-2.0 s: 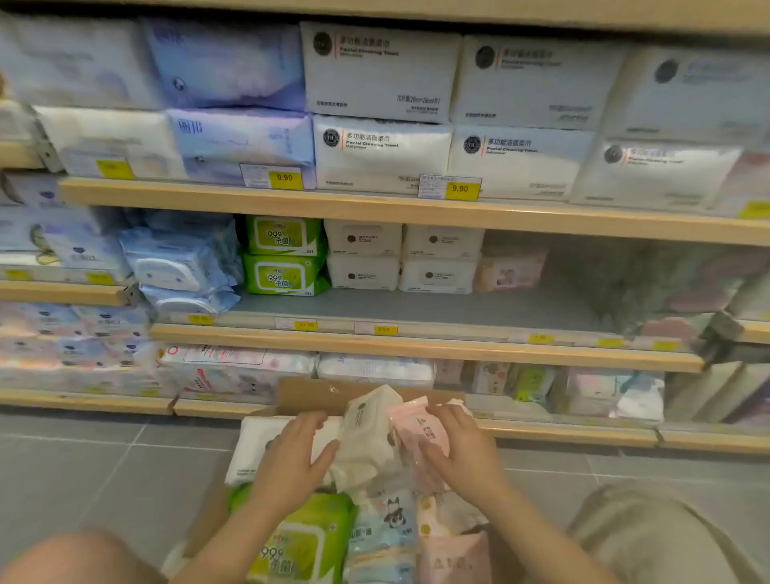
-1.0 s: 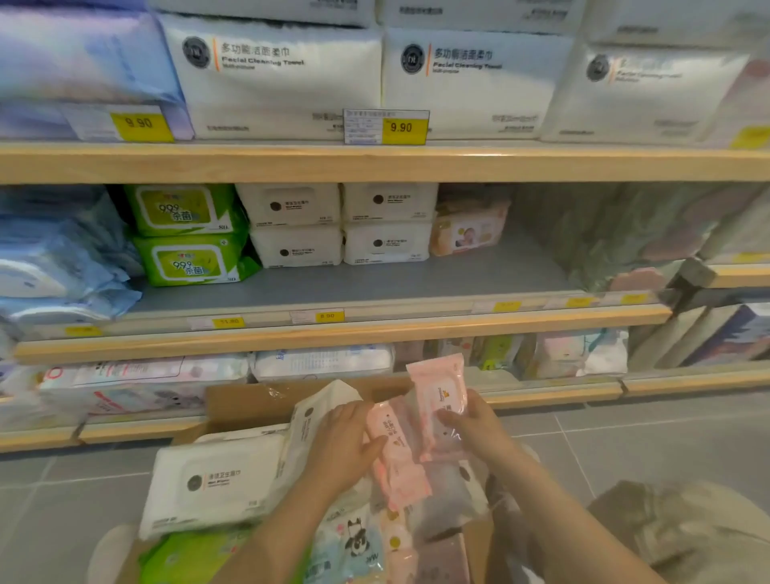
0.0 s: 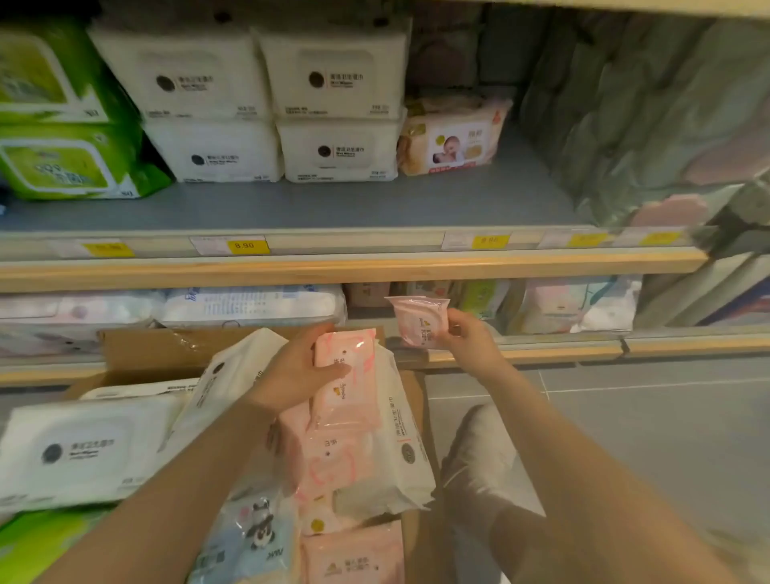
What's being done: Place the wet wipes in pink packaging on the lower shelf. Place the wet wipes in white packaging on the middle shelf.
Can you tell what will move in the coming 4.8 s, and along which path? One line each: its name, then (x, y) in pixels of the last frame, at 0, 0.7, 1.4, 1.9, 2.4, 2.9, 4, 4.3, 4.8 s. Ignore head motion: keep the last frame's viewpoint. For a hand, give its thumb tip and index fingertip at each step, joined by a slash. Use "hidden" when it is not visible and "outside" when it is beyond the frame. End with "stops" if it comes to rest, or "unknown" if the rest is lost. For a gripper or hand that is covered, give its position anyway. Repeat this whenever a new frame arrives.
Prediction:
small pink wet wipes pack: (420, 320) (376, 308) (364, 303) (364, 303) (364, 303) hidden hidden hidden hidden
small pink wet wipes pack: (345, 379) (345, 387) (346, 382) (383, 301) (396, 307) (375, 307) (364, 308) stops
white wet wipes pack: (391, 434) (391, 434) (391, 434) (391, 434) (391, 434) (391, 434) (375, 429) (373, 427) (383, 420)
white wet wipes pack: (229, 397) (229, 397) (229, 397) (229, 397) (229, 397) (229, 397) (242, 410) (243, 413) (241, 402)
left hand: (353, 370)/(340, 327) (350, 368)/(339, 321) (350, 371)/(339, 331) (333, 341)/(315, 302) (321, 372)/(313, 320) (321, 372)/(316, 317) (253, 404)/(220, 365) (272, 404)/(240, 350) (258, 396)/(219, 364)
right hand: (435, 334)/(428, 325) (395, 322)/(390, 323) (393, 318)/(385, 317) (403, 314)/(395, 308) (410, 311)/(405, 310) (392, 319)/(390, 306) (357, 433)/(386, 392) (343, 432)/(385, 383) (363, 411)/(399, 364)

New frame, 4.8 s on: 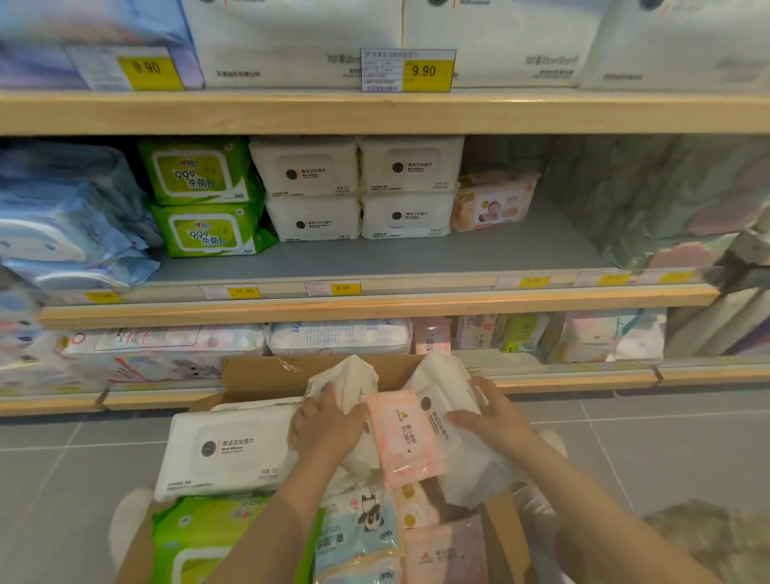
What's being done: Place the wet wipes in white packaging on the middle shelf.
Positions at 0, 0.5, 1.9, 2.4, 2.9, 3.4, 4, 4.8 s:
white wet wipes pack: (457, 427) (485, 384) (321, 255) (308, 244) (304, 233) (314, 235) stops
white wet wipes pack: (343, 409) (356, 420) (143, 320) (162, 309) (166, 309) (204, 334) (294, 340) (319, 395)
left hand: (361, 402)/(324, 379) (367, 397)/(328, 382) (175, 353)/(157, 290) (189, 353)/(182, 296) (197, 355)/(181, 295) (236, 369)/(211, 302) (313, 386)/(280, 310) (317, 401)/(313, 335)
right hand: (447, 415)/(468, 379) (479, 381)/(501, 347) (308, 243)/(303, 207) (309, 249)/(302, 207) (329, 237)/(301, 209) (260, 298)/(275, 276) (319, 325)/(331, 312) (323, 413)/(322, 315)

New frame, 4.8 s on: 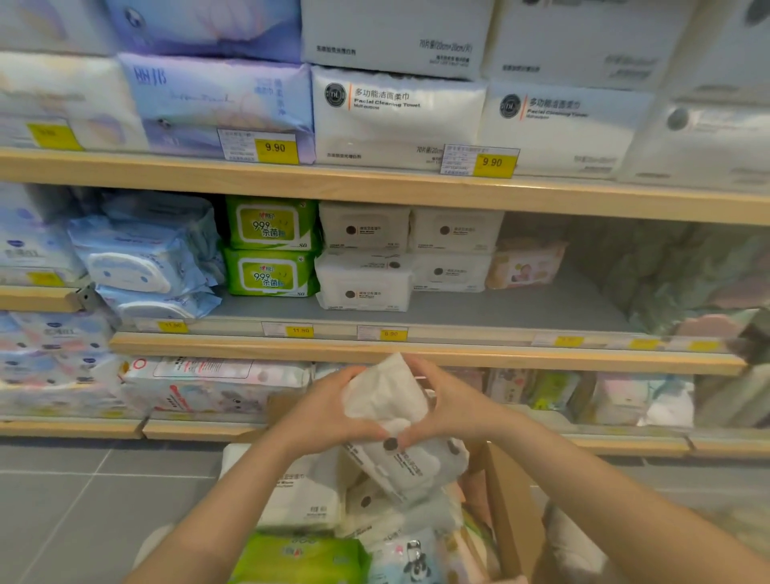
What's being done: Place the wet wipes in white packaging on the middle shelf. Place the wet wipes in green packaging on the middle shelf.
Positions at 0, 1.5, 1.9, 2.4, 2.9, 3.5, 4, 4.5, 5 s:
white wet wipes pack: (401, 427) (456, 287) stops
white wet wipes pack: (286, 484) (286, 484) (286, 484) (286, 484) (286, 484) (286, 484) (277, 488) (283, 482) (173, 456)
green wet wipes pack: (298, 562) (298, 562) (298, 562) (298, 562) outside (290, 554) (412, 460) (417, 460) (385, 404)
left hand: (390, 435)/(381, 374) (387, 314)/(389, 266) (371, 319)/(360, 284) (268, 532)/(257, 491) outside/(231, 535) (256, 579)/(214, 498) (327, 529)/(308, 440) (304, 546)/(313, 447) (227, 498)/(215, 391)
right hand: (394, 447)/(390, 356) (452, 294)/(437, 261) (433, 311)/(427, 276) (368, 494)/(359, 443) outside/(291, 534) outside/(298, 486) (416, 491)/(417, 409) (414, 481)/(409, 404) (385, 427)/(377, 354)

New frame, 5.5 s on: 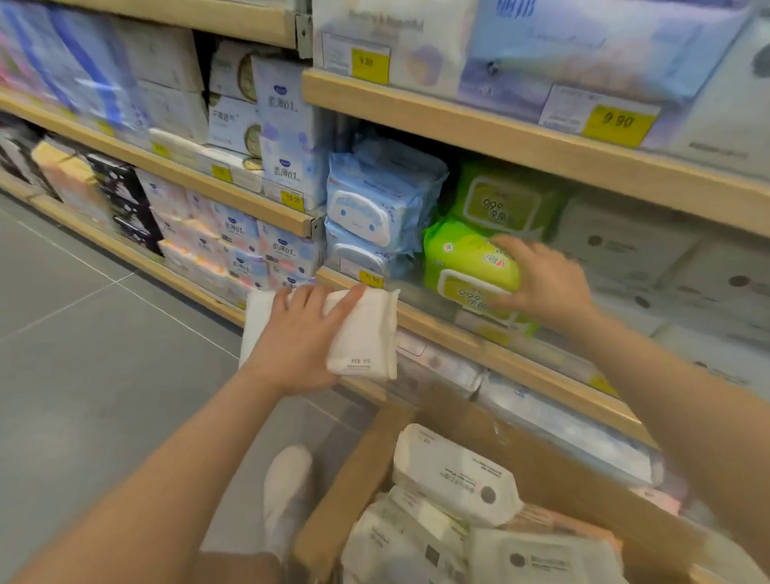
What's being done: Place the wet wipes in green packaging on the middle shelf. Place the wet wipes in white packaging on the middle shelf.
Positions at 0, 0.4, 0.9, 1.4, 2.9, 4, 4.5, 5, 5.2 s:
white wet wipes pack: (320, 331) (330, 328) (334, 331) (438, 388) (607, 431) (579, 322) (588, 332) stops
green wet wipes pack: (479, 277) (449, 280) (446, 278) (454, 280) stops
white wet wipes pack: (544, 560) (544, 560) (544, 560) (544, 560) (544, 560) (544, 560) (544, 560) (533, 576) (531, 572)
left hand: (348, 377)/(357, 286) (354, 368)/(361, 282) (363, 368)/(368, 283) (462, 443)/(487, 345) (594, 432)/(578, 353) (502, 317)/(502, 280) (493, 424)/(498, 379) outside/(430, 561) outside/(445, 540)
right hand: (486, 304)/(494, 239) (448, 297)/(456, 249) (436, 294)/(445, 245) (485, 396)/(505, 346) (624, 470)/(624, 368) (574, 344)/(581, 288) (574, 418)/(577, 351) outside/(549, 523) outside/(546, 526)

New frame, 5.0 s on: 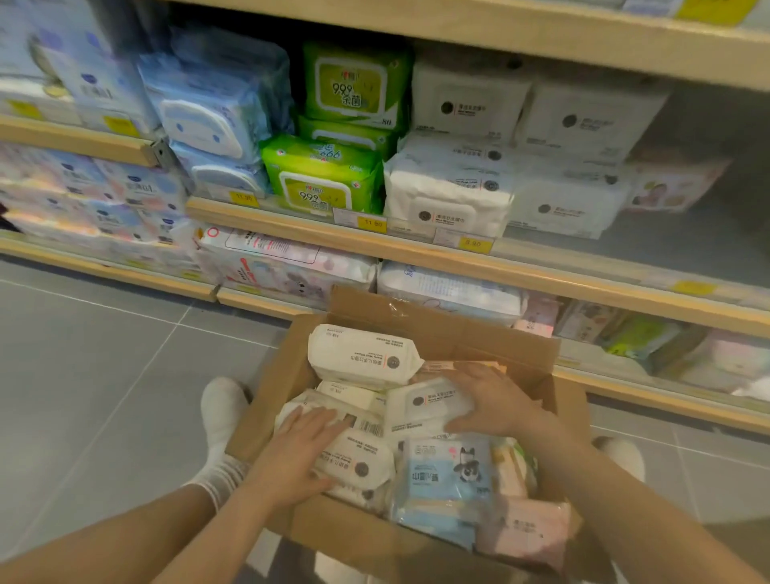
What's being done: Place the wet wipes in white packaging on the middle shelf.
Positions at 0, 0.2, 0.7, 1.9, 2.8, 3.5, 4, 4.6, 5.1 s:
white wet wipes pack: (431, 409) (432, 410) (435, 408) (499, 390) (507, 392) (608, 231) (565, 223) (571, 219) (571, 226)
white wet wipes pack: (363, 356) (363, 356) (363, 356) (363, 356) (368, 355) (388, 267) (391, 244) (409, 261) (469, 341)
left hand: (339, 491)/(349, 425) (352, 465)/(358, 406) (375, 443)/(371, 374) (469, 381)/(448, 315) (375, 380)/(392, 333) (400, 303)/(416, 230) (398, 284)/(411, 224) (426, 297)/(430, 229) (467, 379)/(492, 300)
right hand: (444, 427)/(440, 368) (443, 430)/(441, 372) (447, 438)/(428, 365) (506, 418)/(498, 340) (502, 402)/(505, 334) (587, 255)/(604, 172) (550, 240)/(548, 178) (529, 245)/(553, 178) (483, 366)/(494, 301)

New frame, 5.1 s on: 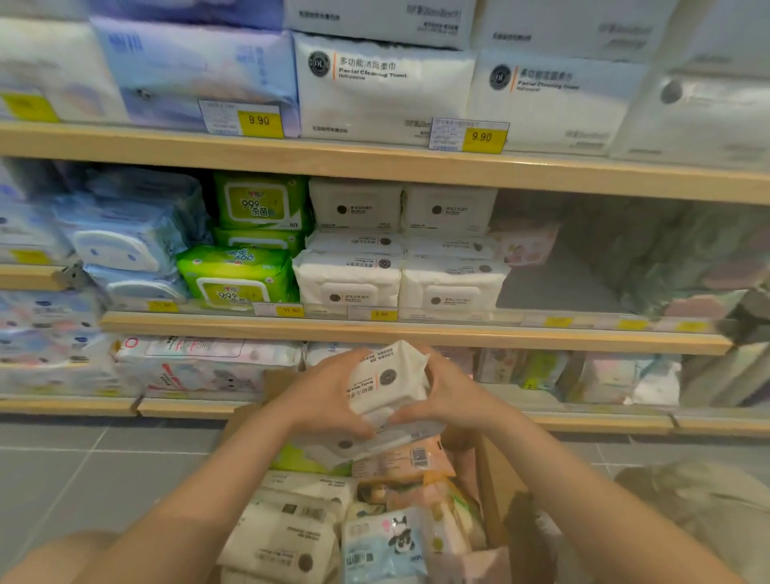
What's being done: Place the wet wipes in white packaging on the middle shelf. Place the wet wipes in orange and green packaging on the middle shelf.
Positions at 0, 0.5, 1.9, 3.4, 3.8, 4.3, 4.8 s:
white wet wipes pack: (371, 401) (388, 365) (344, 234) (346, 224) stops
white wet wipes pack: (280, 533) (280, 533) (280, 533) (280, 533) (280, 533) (280, 530) (263, 463)
left hand: (376, 437)/(388, 361) (349, 377)/(333, 331) (289, 291)/(277, 254) (258, 425)/(256, 395) (286, 583)/(299, 522) outside/(280, 521) (258, 507)/(254, 439)
right hand: (388, 421)/(394, 362) (426, 365)/(425, 341) (350, 267)/(342, 215) (328, 387)/(325, 341) (364, 534)/(364, 478) (355, 518)/(355, 467) (361, 472)/(360, 436)

